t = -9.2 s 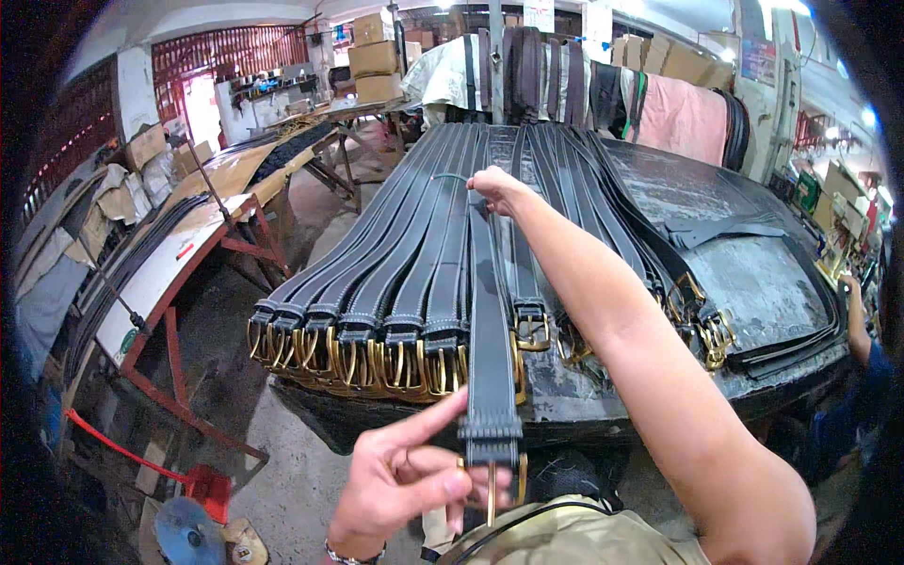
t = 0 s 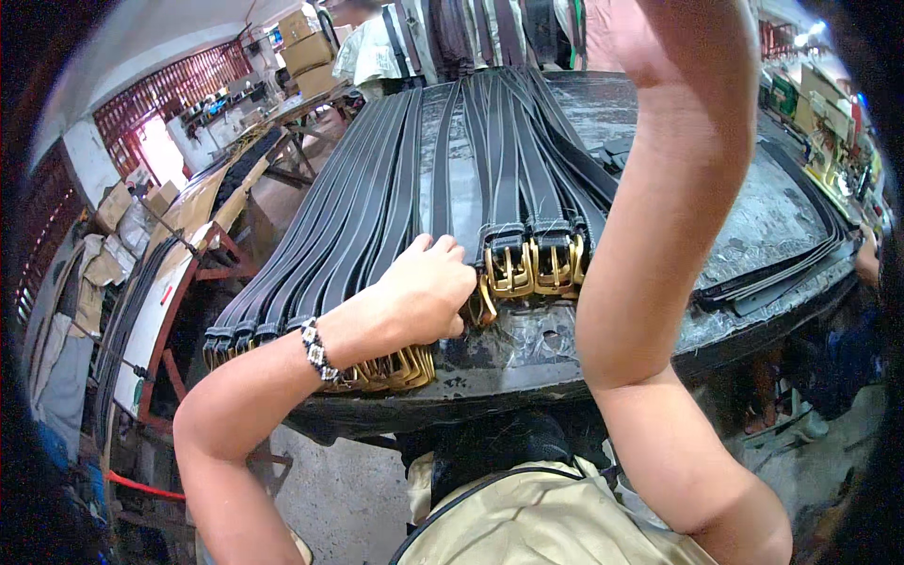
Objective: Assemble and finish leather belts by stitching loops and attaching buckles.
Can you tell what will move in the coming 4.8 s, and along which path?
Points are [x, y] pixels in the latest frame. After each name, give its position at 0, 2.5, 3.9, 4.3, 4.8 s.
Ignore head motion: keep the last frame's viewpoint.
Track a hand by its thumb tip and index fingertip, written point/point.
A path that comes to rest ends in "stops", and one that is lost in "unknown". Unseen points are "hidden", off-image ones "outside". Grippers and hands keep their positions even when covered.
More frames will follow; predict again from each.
black leather belt with brass buckle: [441, 191] [431, 256] [453, 291] [463, 311] [462, 318]
curved green incense stick: hidden hidden [550, 415] [526, 353] [497, 349]
left hand: [451, 318]/[444, 293] [472, 427]/[476, 397] [470, 403]/[468, 427] [477, 437]/[466, 434] [444, 395]/[443, 378]

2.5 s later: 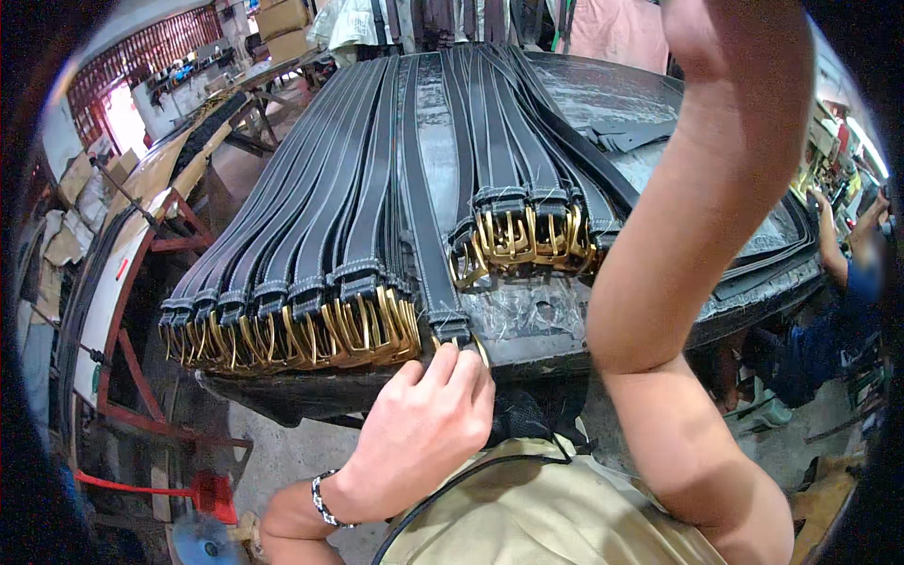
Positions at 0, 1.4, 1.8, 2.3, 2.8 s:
black leather belt with brass buckle: [422, 219] [439, 259] [450, 281] [450, 288] [451, 292]
curved green incense stick: hidden [548, 391] [525, 326] [489, 322] [485, 329]
left hand: [464, 405]/[468, 373] [459, 380]/[455, 406] [466, 415]/[453, 413] [429, 371]/[431, 353] [425, 373]/[424, 359]

